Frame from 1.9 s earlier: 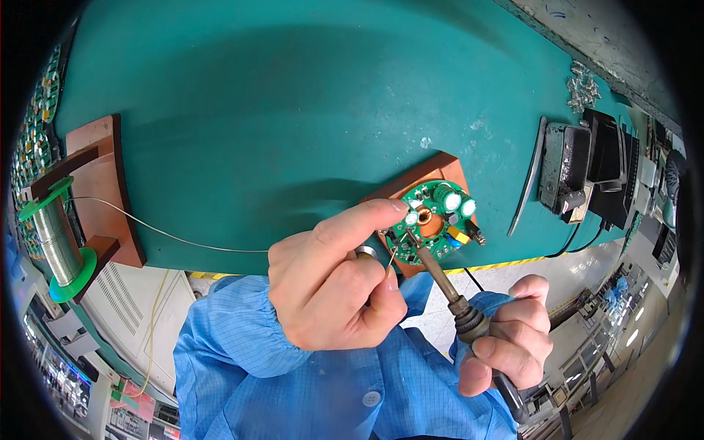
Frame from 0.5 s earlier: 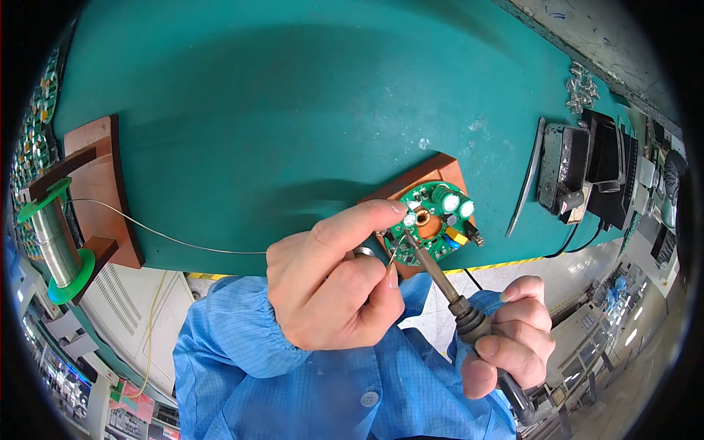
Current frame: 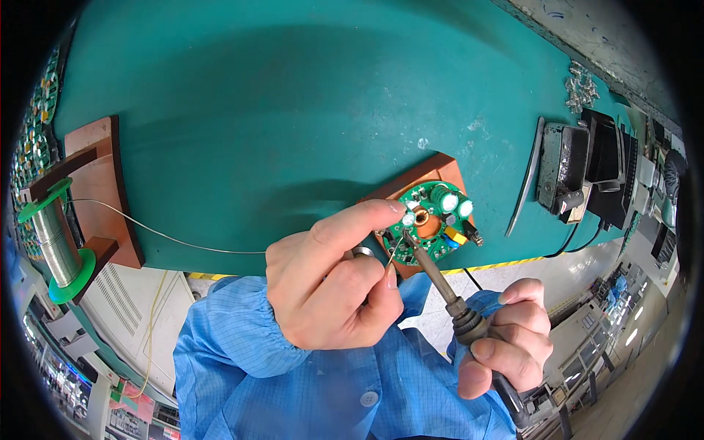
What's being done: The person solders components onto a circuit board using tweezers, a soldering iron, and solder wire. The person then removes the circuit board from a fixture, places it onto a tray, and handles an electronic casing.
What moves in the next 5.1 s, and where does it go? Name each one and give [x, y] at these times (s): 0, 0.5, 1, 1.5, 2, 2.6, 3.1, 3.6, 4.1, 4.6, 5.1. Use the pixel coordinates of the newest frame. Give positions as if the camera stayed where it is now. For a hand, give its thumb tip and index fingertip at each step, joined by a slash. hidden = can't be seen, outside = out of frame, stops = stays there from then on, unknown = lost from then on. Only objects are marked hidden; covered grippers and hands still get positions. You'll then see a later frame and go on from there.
soldering iron: [464, 317] [470, 322] [469, 321] [473, 321] [575, 303] [536, 249] [598, 298] [531, 406] [508, 399] [607, 317] [618, 226]
solder wire strand: [181, 242] [180, 243] [180, 242] [181, 242] [180, 241] [183, 242] [193, 248] [186, 242] [184, 242] [128, 240] [128, 240]
left hand: [379, 261]/[362, 271] [395, 258]/[371, 262] [395, 257]/[371, 261] [396, 256]/[372, 260] [385, 260]/[367, 267] [379, 257]/[362, 261] [366, 256]/[359, 259] [365, 259]/[361, 262] [366, 260]/[362, 262] [340, 264]/[319, 287] [405, 220]/[383, 206]
right hand: [452, 398]/[475, 347] [456, 397]/[480, 347] [458, 392]/[479, 349] [458, 395]/[483, 349] [545, 354]/[572, 328] [402, 294]/[511, 261] [552, 334]/[567, 296] [484, 368]/[486, 335] [461, 346]/[470, 323] [538, 318]/[561, 280] [612, 237]/[607, 217]

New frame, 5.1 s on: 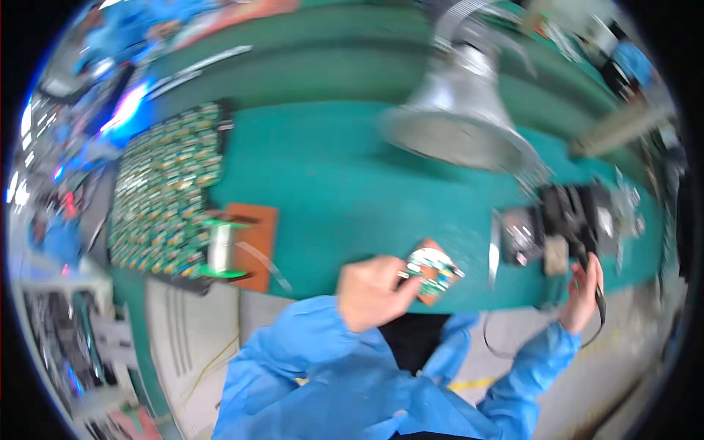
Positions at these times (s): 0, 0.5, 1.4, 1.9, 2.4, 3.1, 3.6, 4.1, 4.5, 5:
soldering iron: [583, 251] [568, 234] stops
round green circuit board: [431, 271] [417, 266] [430, 268] [432, 267] [431, 264] [424, 260] [428, 260] [427, 263] [428, 257] [425, 266]
left hand: [415, 280]/[402, 271] [407, 276]/[397, 270] [402, 270]/[410, 262] [406, 276]/[413, 260] [413, 276]/[413, 261] [406, 261]/[410, 251] [404, 260]/[407, 248] [411, 262]/[415, 252] [413, 259]/[416, 248] [408, 296]/[410, 293]
right hand: [593, 265]/[588, 253] [450, 266]/[454, 255] [449, 264]/[449, 250] [456, 270]/[451, 247] [438, 266]/[447, 241] [439, 248]/[441, 237] [455, 256]/[455, 240] [443, 252]/[444, 242] [443, 247]/[444, 236] [448, 266]/[457, 242]

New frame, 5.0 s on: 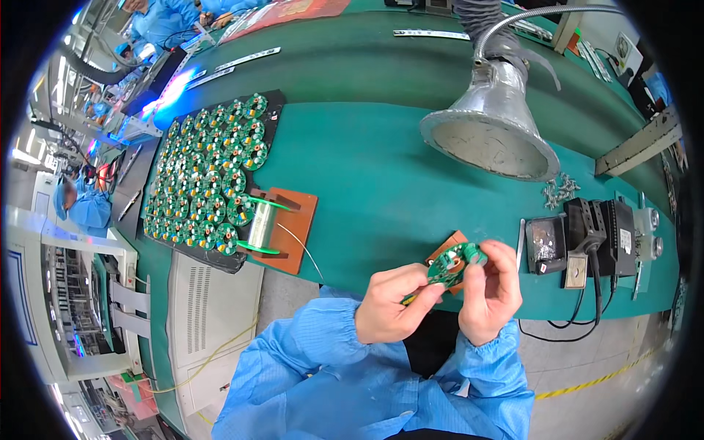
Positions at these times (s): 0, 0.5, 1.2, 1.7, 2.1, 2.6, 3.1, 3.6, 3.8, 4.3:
round green circuit board: [452, 264] [288, 83] [320, 125] [277, 31] [257, 50] stops
black casing with green circuit board: hidden hidden [551, 130] [551, 130] [551, 130] [551, 130] [551, 130] [547, 133] [550, 134] [622, 169]
left hand: [433, 290]/[435, 288] [261, 86]/[267, 96] [302, 108]/[301, 115] [236, 81]/[238, 84] [246, 82]/[243, 79] [396, 285]/[403, 243] [437, 307]/[451, 251] [437, 269]/[433, 226] [439, 264]/[431, 221] [433, 262]/[427, 221]
right hand: [474, 266]/[485, 243] [489, 284]/[503, 261] [491, 285]/[504, 268] [492, 286]/[506, 266] [489, 285]/[500, 269] [477, 284]/[492, 270] [474, 283]/[489, 269] [552, 160]/[559, 149] [534, 151]/[540, 145] [595, 237]/[604, 233]

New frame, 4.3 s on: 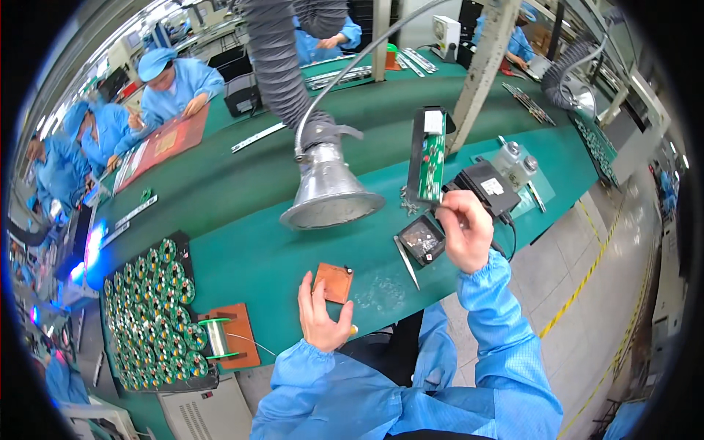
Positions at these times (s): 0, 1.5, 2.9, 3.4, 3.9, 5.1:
black casing with green circuit board: [429, 156] [205, 269] stops
left hand: [346, 304]/[322, 280] [347, 295]/[328, 280] [326, 300]/[325, 284] stops
right hand: [441, 212]/[444, 205] [365, 301]/[363, 296] [360, 303]/[357, 284] [349, 267]/[346, 261] [349, 268]/[344, 262] [356, 270]/[354, 260]

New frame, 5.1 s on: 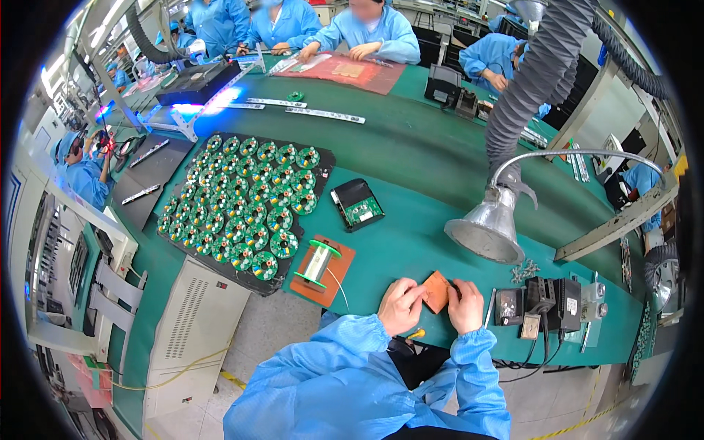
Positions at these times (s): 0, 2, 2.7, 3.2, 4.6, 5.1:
metal tweezers: [489, 308] [489, 308] [490, 309] [476, 329] hidden hidden
left hand: [419, 296]/[423, 288] [235, 324]/[234, 326] [351, 358]/[356, 365] [439, 359]/[442, 359] [384, 362]/[378, 356] [324, 329]/[317, 338]
right hand: [453, 289]/[456, 281] [443, 322]/[454, 311] [482, 326]/[487, 322] [473, 347]/[473, 338] [384, 368]/[377, 348] [378, 423]/[367, 421]

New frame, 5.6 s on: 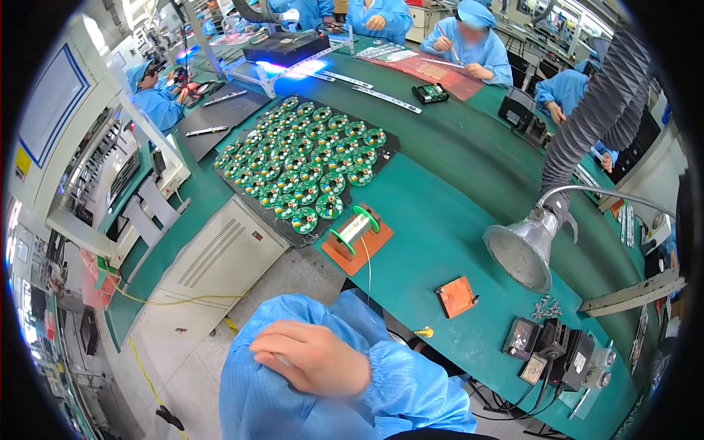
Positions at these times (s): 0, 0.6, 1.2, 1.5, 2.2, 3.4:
left hand: [348, 329]/[342, 338] [406, 329]/[406, 334] [409, 355]/[408, 358] [381, 360]/[381, 364] [371, 353]/[374, 359] [329, 377]/[336, 380]
right hand: [261, 358]/[253, 345] [244, 340]/[238, 332] [259, 350]/[245, 333] [384, 364]/[387, 346] [442, 322]/[466, 310] [437, 406]/[436, 405]

